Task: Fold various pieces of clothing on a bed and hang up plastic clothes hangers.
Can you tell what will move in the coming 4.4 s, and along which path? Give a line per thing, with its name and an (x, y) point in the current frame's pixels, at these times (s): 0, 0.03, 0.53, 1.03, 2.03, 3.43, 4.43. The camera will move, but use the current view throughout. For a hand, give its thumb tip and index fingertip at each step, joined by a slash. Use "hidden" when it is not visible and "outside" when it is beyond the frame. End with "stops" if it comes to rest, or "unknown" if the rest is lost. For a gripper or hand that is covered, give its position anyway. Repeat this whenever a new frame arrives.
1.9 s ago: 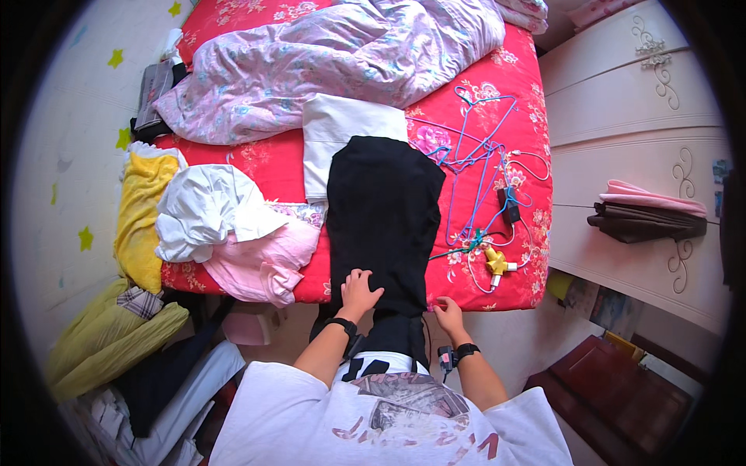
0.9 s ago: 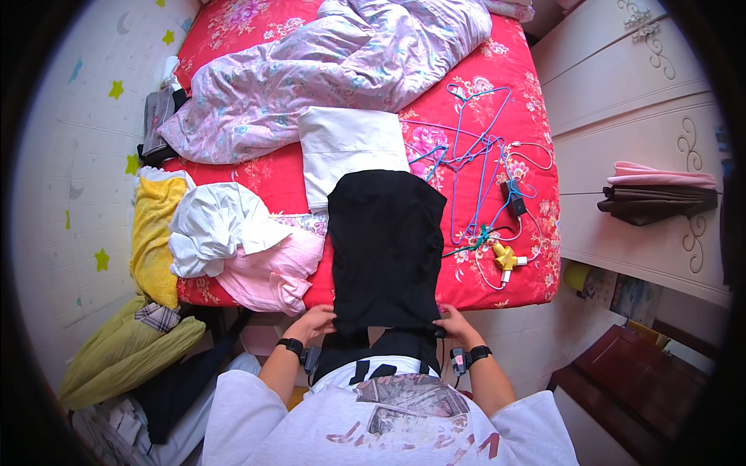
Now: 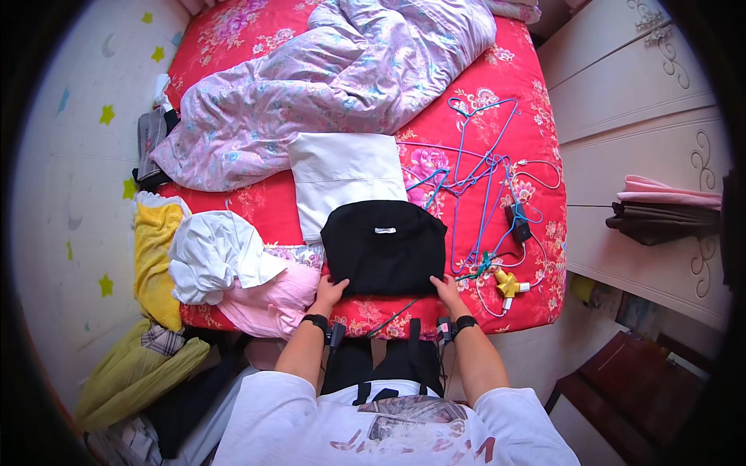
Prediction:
black shirt: (384, 249) (386, 249) (370, 261) (344, 159) (328, 198) stops
white T-shirt with black text: (219, 254) (219, 254) (219, 254) (219, 254) (227, 260) (448, 377) (364, 355)
left hand: (345, 278)/(332, 272) (347, 280)/(335, 274) (316, 263)/(319, 259) (281, 193)/(283, 187) (314, 263)/(315, 255) (359, 431)/(304, 408) (227, 362)/(270, 344)
right hand: (429, 276)/(441, 274) (429, 277)/(439, 276) (448, 266)/(446, 266) (432, 190)/(432, 187) (409, 284)/(410, 279) (461, 421)/(460, 416) (465, 368)/(449, 359)

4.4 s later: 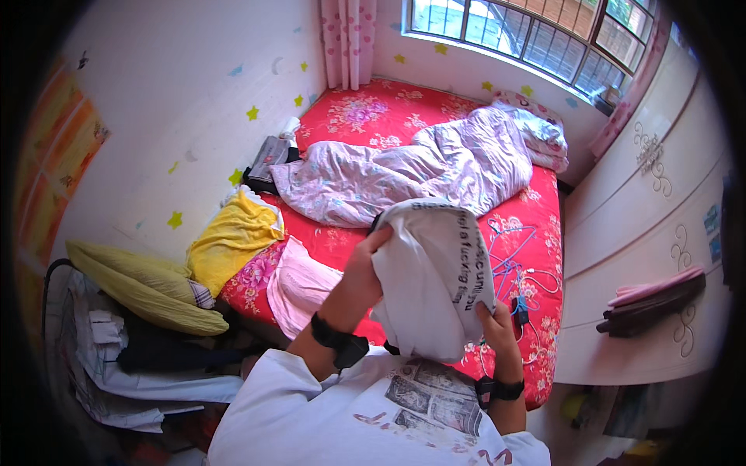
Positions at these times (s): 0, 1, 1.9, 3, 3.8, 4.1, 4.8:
white T-shirt with black text: (431, 277) (482, 272) (509, 315) (475, 282) (485, 325) (491, 349) (492, 319)
left hand: (387, 228)/(413, 227) (356, 288)/(379, 276) (500, 319)/(504, 298) (436, 281)/(465, 285) (416, 340)/(423, 335) (461, 334)/(466, 316) (465, 310)/(473, 298)
right hand: (480, 307)/(471, 304) (585, 273)/(582, 267) (572, 272)/(572, 256) (504, 322)/(518, 316) (540, 358)/(527, 347) (529, 364)/(514, 350) (545, 290)/(539, 292)

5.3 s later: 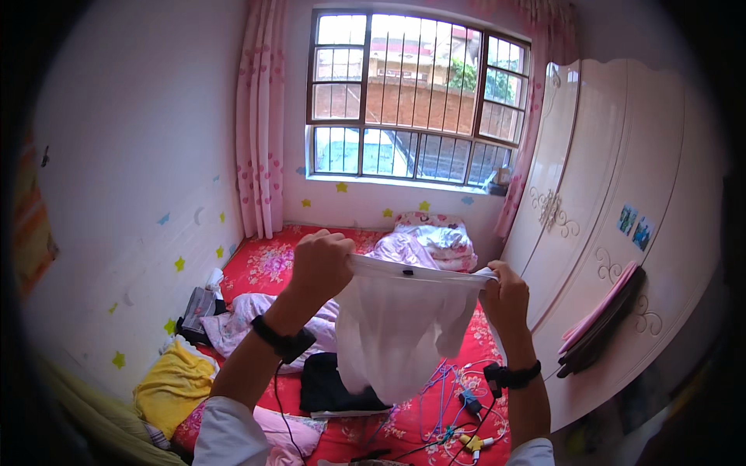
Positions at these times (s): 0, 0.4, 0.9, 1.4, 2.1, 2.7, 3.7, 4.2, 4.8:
white T-shirt with black text: (402, 326) (375, 385) (363, 421) (363, 419) (365, 425) (363, 418) (357, 413) stops
left hand: (345, 255)/(346, 259) (326, 441)/(333, 434) (336, 461)/(322, 443) (331, 425)/(325, 428) (260, 449)/(249, 443) (329, 369)/(325, 361) (298, 363)/(295, 362) (292, 356)/(289, 355) (293, 353)/(291, 353)
right hand: (494, 280)/(492, 277) (435, 433)/(430, 428) outside/(423, 464) (414, 432)/(414, 433) (481, 461)/(482, 461) (407, 386)/(414, 376) (406, 378)/(405, 372) (417, 376)/(419, 373) (417, 365)/(420, 363)

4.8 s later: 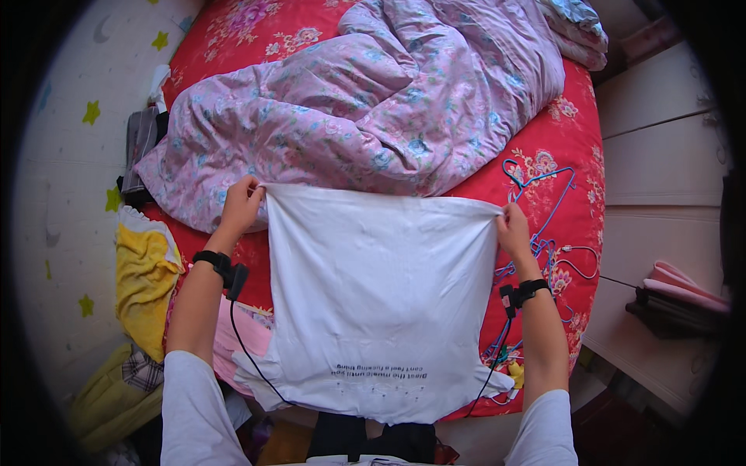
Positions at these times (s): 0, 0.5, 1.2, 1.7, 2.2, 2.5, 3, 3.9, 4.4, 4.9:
white T-shirt with black text: (378, 303) (380, 304) (370, 290) (367, 306) (385, 307) (380, 298) (389, 289) (374, 321) (377, 317) (389, 271)
left hand: (263, 191)/(260, 191) (236, 296)/(225, 287) (256, 363)/(239, 351) (253, 354)/(249, 354) (361, 417)/(355, 395) (333, 402)/(321, 387) (306, 371)/(300, 369) (293, 411)/(296, 409) (260, 354)/(271, 352) (310, 281)/(289, 269)
right hand: (497, 218)/(501, 215) (513, 303)/(522, 295) (499, 357)/(503, 352) (435, 397)/(444, 389) (453, 404)/(458, 398) (450, 397)/(458, 390) (449, 385)/(454, 382) (435, 429)/(438, 430) (489, 357)/(488, 365) (477, 300)/(490, 299)

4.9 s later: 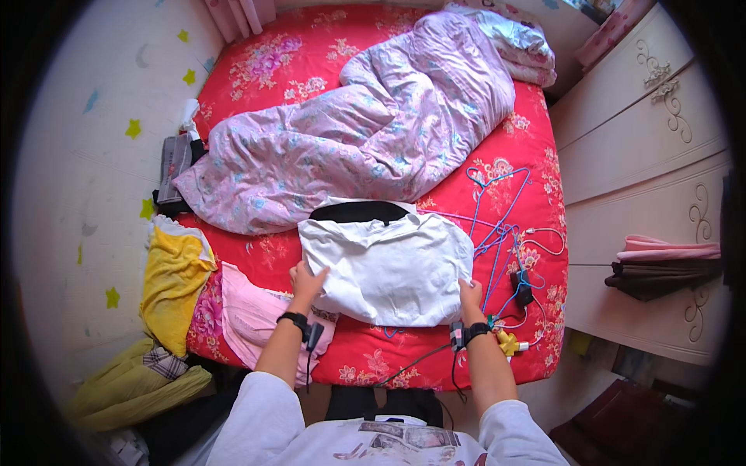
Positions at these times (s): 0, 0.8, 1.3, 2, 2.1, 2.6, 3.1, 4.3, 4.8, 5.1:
black shirt: (359, 212) (359, 212) (359, 212) (359, 212) (359, 212) (359, 212) (359, 212) (261, 326) (175, 182) (195, 222)
white T-shirt with black text: (387, 268) (382, 283) (367, 277) (360, 279) (352, 286) (333, 320) (365, 253) (282, 259) (154, 163) (177, 177)
folded plain white garment: (339, 206) (339, 206) (339, 206) (339, 206) (339, 206) (339, 206) hidden (292, 325) (185, 186) (203, 190)
left hand: (326, 271)/(309, 264) (299, 318)/(295, 319) (320, 313)/(316, 309) (337, 325)/(320, 309) (328, 330)/(323, 307) (290, 345)/(288, 331) (312, 234)/(319, 218) (245, 304)/(246, 296) (135, 217)/(137, 216) (213, 271)/(216, 272)
right hand: (460, 283)/(471, 284) (449, 327)/(451, 327) (377, 313)/(380, 308) (384, 288)/(398, 267) (374, 262)/(381, 231) (359, 311)/(363, 292) (400, 283)/(412, 271) (316, 264)/(320, 244) (158, 122)/(181, 94) (308, 254)/(305, 237)

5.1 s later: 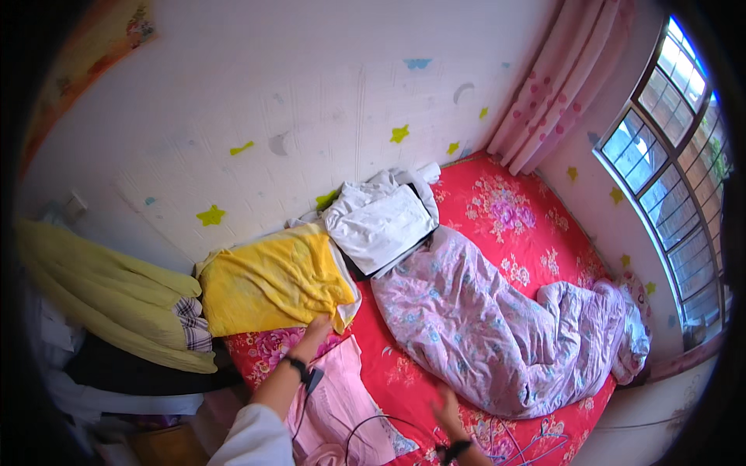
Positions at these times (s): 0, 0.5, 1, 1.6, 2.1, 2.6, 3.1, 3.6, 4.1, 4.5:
pillow with pink cover: (347, 414) (347, 414) (350, 409) (343, 448) (280, 276) (294, 283) stops
blue plastic hanger: (476, 461) (476, 461) (476, 461) (476, 461) (476, 461) (476, 461) (476, 461) (476, 461) (466, 456) outside
left hand: (333, 322)/(330, 323) (303, 431)/(283, 425) (336, 393)/(324, 365) (296, 435)/(284, 423) (218, 307)/(210, 300) outside (430, 449)/(432, 446) outside (393, 458)/(387, 444) outside
right hand: (430, 399)/(440, 387) outside (379, 451)/(391, 447) (395, 445)/(407, 432) (362, 346)/(379, 320) outside outside outside outside outside

